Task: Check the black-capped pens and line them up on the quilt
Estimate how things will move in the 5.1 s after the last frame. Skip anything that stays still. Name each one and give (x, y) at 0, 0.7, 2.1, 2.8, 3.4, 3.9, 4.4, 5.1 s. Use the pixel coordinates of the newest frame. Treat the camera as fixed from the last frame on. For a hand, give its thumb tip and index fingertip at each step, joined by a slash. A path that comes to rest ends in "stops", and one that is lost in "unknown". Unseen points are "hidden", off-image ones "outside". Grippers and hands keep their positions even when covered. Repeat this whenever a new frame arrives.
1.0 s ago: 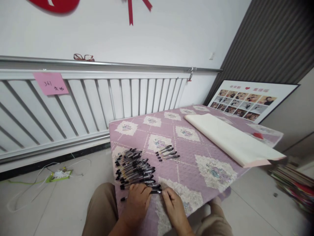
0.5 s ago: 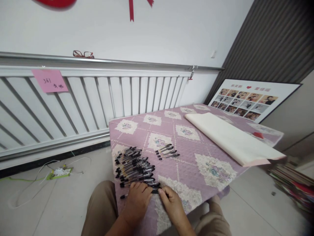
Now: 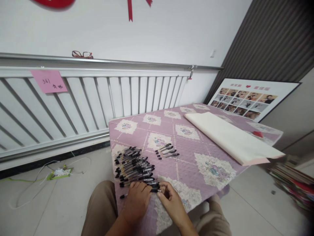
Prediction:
black-capped pen: (144, 192) (143, 191) (143, 192) (140, 193) (138, 196) (137, 192) hidden hidden
left hand: (149, 190)/(152, 189) (149, 191)/(152, 189) (149, 191)/(153, 186) (151, 196)/(151, 197) (149, 198)/(149, 193) (146, 190)/(149, 190) (146, 186)/(147, 187) (145, 184)/(148, 186)
right hand: (159, 192)/(158, 187) (159, 188)/(160, 196) (159, 189)/(158, 189) (159, 190)/(156, 189) (160, 190)/(159, 189) (158, 193)/(154, 181) (163, 173)/(162, 167) (172, 163)/(172, 161)

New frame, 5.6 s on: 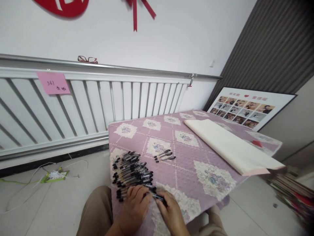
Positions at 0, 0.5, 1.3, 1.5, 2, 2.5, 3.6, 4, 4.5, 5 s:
black-capped pen: (155, 194) (150, 198) (150, 199) (150, 200) (150, 199) (150, 199) (151, 200) (145, 196) (146, 200) (146, 204)
left hand: (148, 200)/(152, 194) (147, 199)/(150, 199) (148, 201)/(150, 199) (148, 201)/(150, 200) (148, 200)/(149, 199) (147, 200)/(149, 198) (148, 202)/(149, 200) (143, 198)/(147, 197) (144, 202)/(147, 200) (146, 205)/(149, 203)
right hand: (158, 199)/(156, 196) (157, 199)/(154, 194) (157, 195)/(156, 200) (158, 198)/(155, 200) (157, 195)/(156, 203) (157, 195)/(155, 197) (158, 196)/(158, 198) (163, 192)/(163, 191) (162, 193)/(161, 190) (155, 198)/(157, 209)

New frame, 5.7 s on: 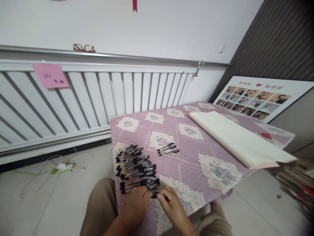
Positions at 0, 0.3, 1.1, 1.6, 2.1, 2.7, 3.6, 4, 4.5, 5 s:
black-capped pen: (150, 196) (150, 196) (150, 196) (150, 195) (150, 195) (149, 195) (144, 195) (140, 197) (139, 196) (138, 191)
left hand: (149, 198)/(151, 196) (150, 196)/(152, 195) (150, 196)/(152, 195) (149, 195)/(151, 194) (149, 195)/(151, 195) (149, 194)/(150, 194) (153, 196)/(154, 196) (149, 195)/(150, 197) (148, 197)/(150, 192) (139, 190)/(143, 191)
right hand: (157, 192)/(161, 202) (157, 192)/(160, 199) (158, 192)/(160, 200) (159, 196)/(157, 189) (158, 195)/(157, 194) (158, 193)/(157, 192) (157, 194)/(158, 198) (162, 187)/(161, 189) (163, 191)/(160, 186) (159, 193)/(154, 181)

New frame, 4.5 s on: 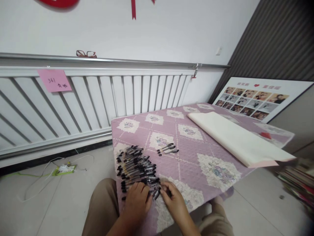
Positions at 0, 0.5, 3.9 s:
black-capped pen: (170, 151) (170, 151) (157, 206)
left hand: (148, 195)/(150, 190) (140, 188)/(143, 190) (155, 215)/(153, 214)
right hand: (162, 190)/(159, 185) (159, 191)/(154, 180) unknown

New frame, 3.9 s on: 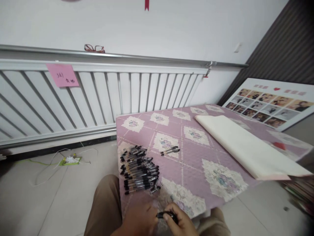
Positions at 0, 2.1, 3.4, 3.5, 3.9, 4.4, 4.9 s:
black-capped pen: (160, 215) (158, 223) (155, 202) (155, 198) (158, 198) stops

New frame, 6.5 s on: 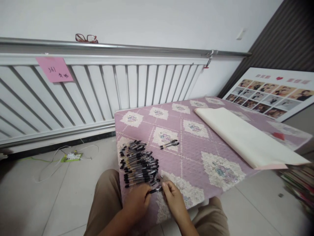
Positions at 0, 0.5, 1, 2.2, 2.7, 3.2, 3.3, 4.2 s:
black-capped pen: (150, 192) (153, 192) (152, 192) (150, 192) (150, 192) (147, 191) (145, 191) (142, 188)
left hand: (148, 195)/(152, 193) (152, 193)/(154, 194) (152, 193)/(154, 195) (150, 194)/(152, 192) (150, 194)/(153, 193) (148, 192)/(150, 192) (147, 193)/(149, 192) (143, 189)/(145, 187)
right hand: (162, 182)/(163, 190) (159, 187)/(163, 196) (160, 191)/(158, 188) (159, 190)/(158, 188) (159, 191)/(158, 188) (164, 185)/(163, 184) (162, 184)/(160, 184) (164, 189)/(160, 190)

